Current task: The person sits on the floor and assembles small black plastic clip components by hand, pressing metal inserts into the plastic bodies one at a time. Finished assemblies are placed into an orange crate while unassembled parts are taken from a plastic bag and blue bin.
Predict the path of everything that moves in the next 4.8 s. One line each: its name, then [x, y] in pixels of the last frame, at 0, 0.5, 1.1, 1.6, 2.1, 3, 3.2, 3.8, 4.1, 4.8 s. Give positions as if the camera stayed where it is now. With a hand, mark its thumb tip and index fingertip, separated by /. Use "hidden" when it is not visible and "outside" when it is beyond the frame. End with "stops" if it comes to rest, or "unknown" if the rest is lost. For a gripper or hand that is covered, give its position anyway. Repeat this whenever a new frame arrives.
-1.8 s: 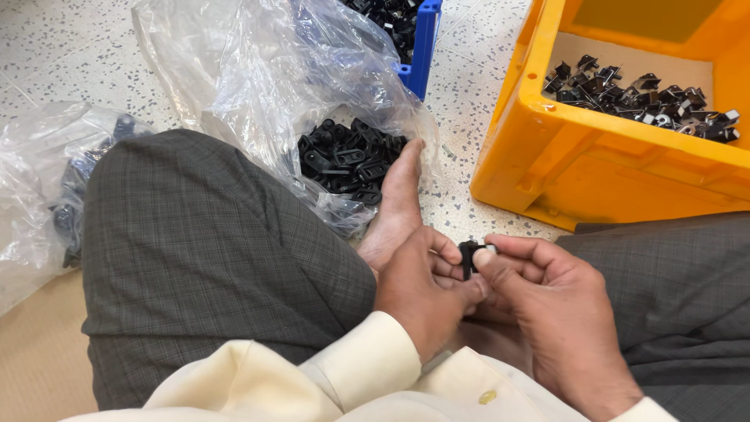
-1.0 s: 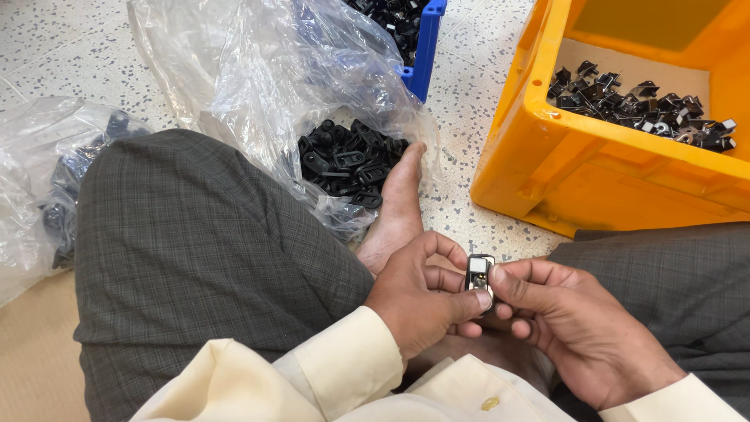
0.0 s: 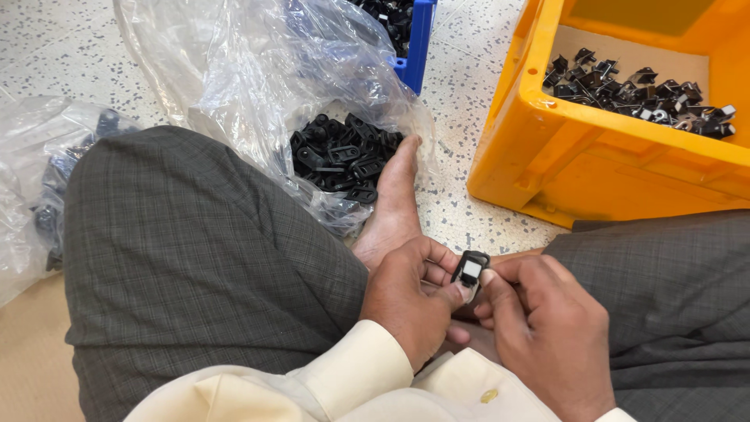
black clip assembly with metal insert: [470, 273] [476, 290] [481, 293] [474, 288] [466, 271] [489, 289] [496, 283] [489, 269] [505, 265] [499, 263]
left hand: [463, 290]/[458, 273] [475, 305]/[466, 282] [471, 312]/[466, 293] [474, 306]/[463, 288] [467, 296]/[464, 247] [492, 278]/[492, 268] [486, 274]/[484, 261] [483, 268]/[473, 250] [480, 260]/[480, 255] [493, 272]/[476, 265]
right hand: [493, 279]/[495, 283] [502, 289]/[488, 296] [508, 293]/[511, 301] [495, 300]/[484, 314] [486, 304]/[477, 296] [512, 296]/[506, 298] [522, 285]/[524, 285] [517, 274]/[505, 277] [528, 272]/[549, 244] [533, 280]/[516, 285]

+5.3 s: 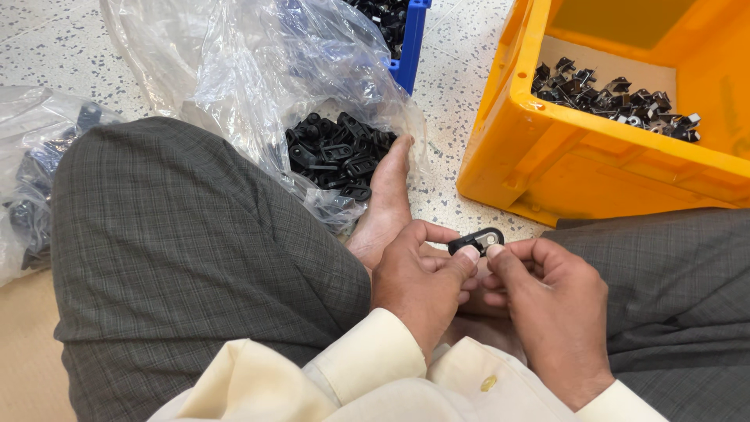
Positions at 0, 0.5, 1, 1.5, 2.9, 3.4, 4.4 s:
black clip assembly with metal insert: [477, 243] [478, 245] [472, 240] [466, 239] [435, 202] hidden hidden
left hand: [471, 256]/[456, 244] [474, 255]/[462, 243] [458, 243]/[454, 249] [465, 247]/[453, 243] [434, 219]/[428, 207] [348, 170]/[347, 161] [378, 193]/[378, 177]
right hand: [498, 254]/[494, 261] [501, 248]/[494, 257] [511, 258]/[499, 275] [483, 265]/[471, 267] [461, 194]/[459, 186] [515, 59]/[512, 42] [401, 140]/[327, 160]

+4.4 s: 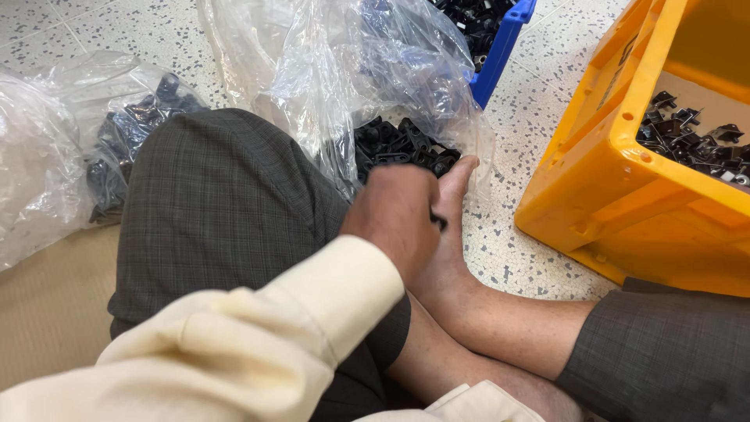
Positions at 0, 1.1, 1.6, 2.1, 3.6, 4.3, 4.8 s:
black oval plastic clip body: [437, 220] [533, 303] [531, 310] [505, 315] [504, 309] [528, 301] [516, 293]
metal insert with white tip: hidden [557, 304] [589, 313] [556, 337] [523, 316] [532, 303] [520, 294]
left hand: [431, 224]/[434, 206] [535, 321]/[540, 296] [519, 307]/[513, 288] [492, 310]/[492, 296] [495, 303]/[492, 302] [516, 298]/[531, 287] [528, 311]/[505, 284]
right hand: [468, 174]/[384, 178] [608, 320]/[602, 311] [626, 323]/[601, 317] [571, 365]/[572, 328] [515, 329]/[534, 304] [533, 313]/[530, 298] [540, 310]/[529, 295]

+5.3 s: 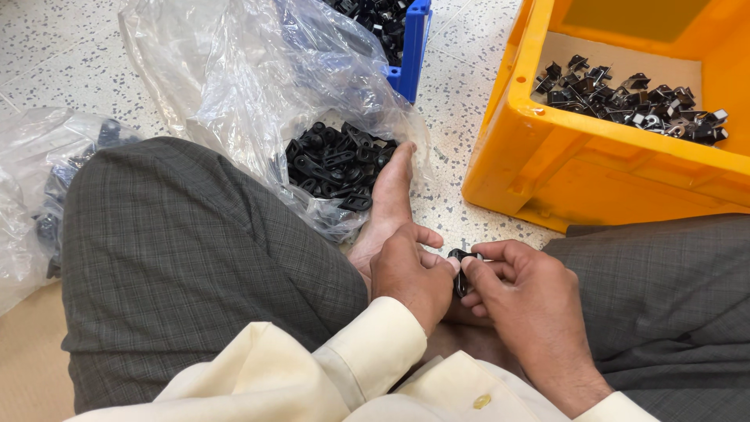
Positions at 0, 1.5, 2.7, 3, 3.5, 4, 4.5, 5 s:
black oval plastic clip body: [461, 270] [472, 259] [452, 250] [449, 249] [468, 253] [459, 248] [475, 249] [462, 254]
metal insert with white tip: [464, 265] [471, 254] [449, 246] [445, 248] [472, 256] [465, 250] [477, 250] [465, 252]
left hand: [452, 265]/[436, 247] [475, 279]/[468, 238] [457, 268]/[442, 237] [458, 260]/[428, 235] [458, 241]/[454, 239] [448, 243]/[441, 236] [458, 255]/[450, 261] [465, 265]/[470, 248]
right hand: [465, 258]/[472, 258] [491, 250]/[487, 262] [475, 274]/[473, 275] [477, 278]/[475, 270] [505, 259]/[495, 264] [489, 250]/[487, 254] [492, 256]/[492, 257] [487, 259]/[483, 251]

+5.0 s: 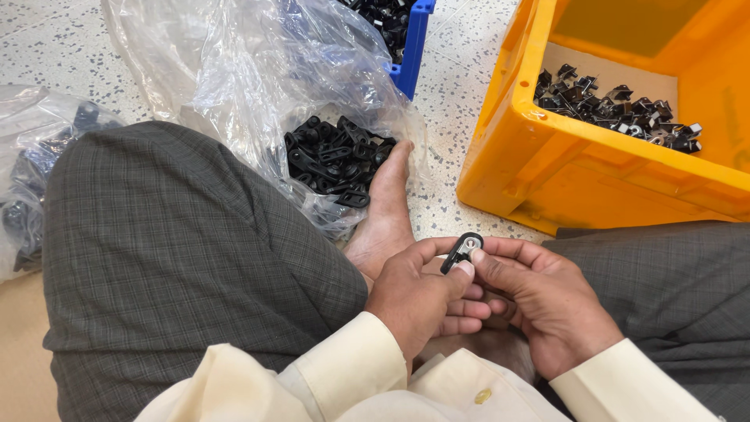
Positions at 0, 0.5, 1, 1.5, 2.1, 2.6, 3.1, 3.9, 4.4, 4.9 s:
left hand: [468, 263]/[470, 247] [464, 275]/[458, 251] [470, 274]/[472, 266] [469, 272]/[456, 255] [467, 261]/[474, 263] [461, 262]/[453, 248] [468, 276]/[460, 245] [330, 165]/[334, 161] [327, 136]/[325, 128] [359, 113]/[360, 105]
right hand: [486, 258]/[481, 250] [480, 258]/[492, 231] [493, 255]/[488, 263] [507, 250]/[490, 252] [497, 254]/[488, 258] [498, 263]/[502, 239] [511, 251]/[501, 251] [499, 11]/[501, 9] [553, 89]/[521, 102] [525, 62]/[509, 70]

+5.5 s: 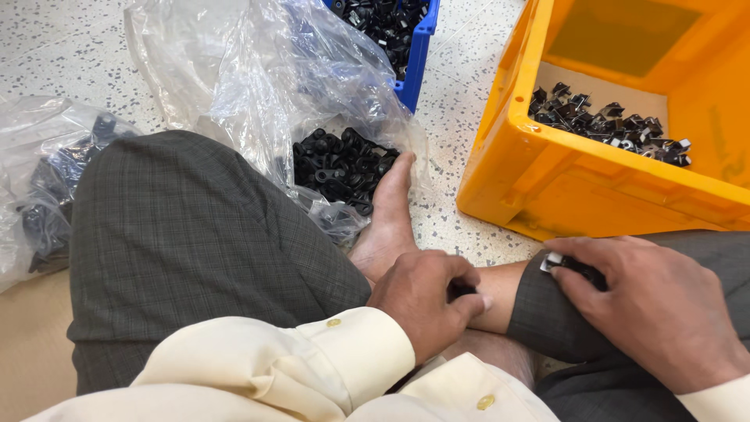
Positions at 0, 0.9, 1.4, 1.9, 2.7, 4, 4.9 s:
black oval plastic clip body: [462, 291] [475, 304] [474, 297] [471, 290] [472, 267] [469, 281] [466, 281]
metal insert with white tip: [555, 263] [550, 254] [493, 287] [480, 300] [477, 268] [471, 276] [467, 276]
left hand: [468, 297]/[468, 286] [466, 303]/[458, 277] [466, 284]/[463, 283] [462, 273]/[463, 277] [475, 283]/[462, 257] [472, 294]/[462, 258] [466, 297]/[464, 262]
right hand: [569, 272]/[567, 248] [552, 269]/[557, 245] [489, 294]/[501, 274] [472, 309]/[481, 279] [494, 282]/[488, 275] [492, 275]/[480, 285] [484, 295]/[473, 304]

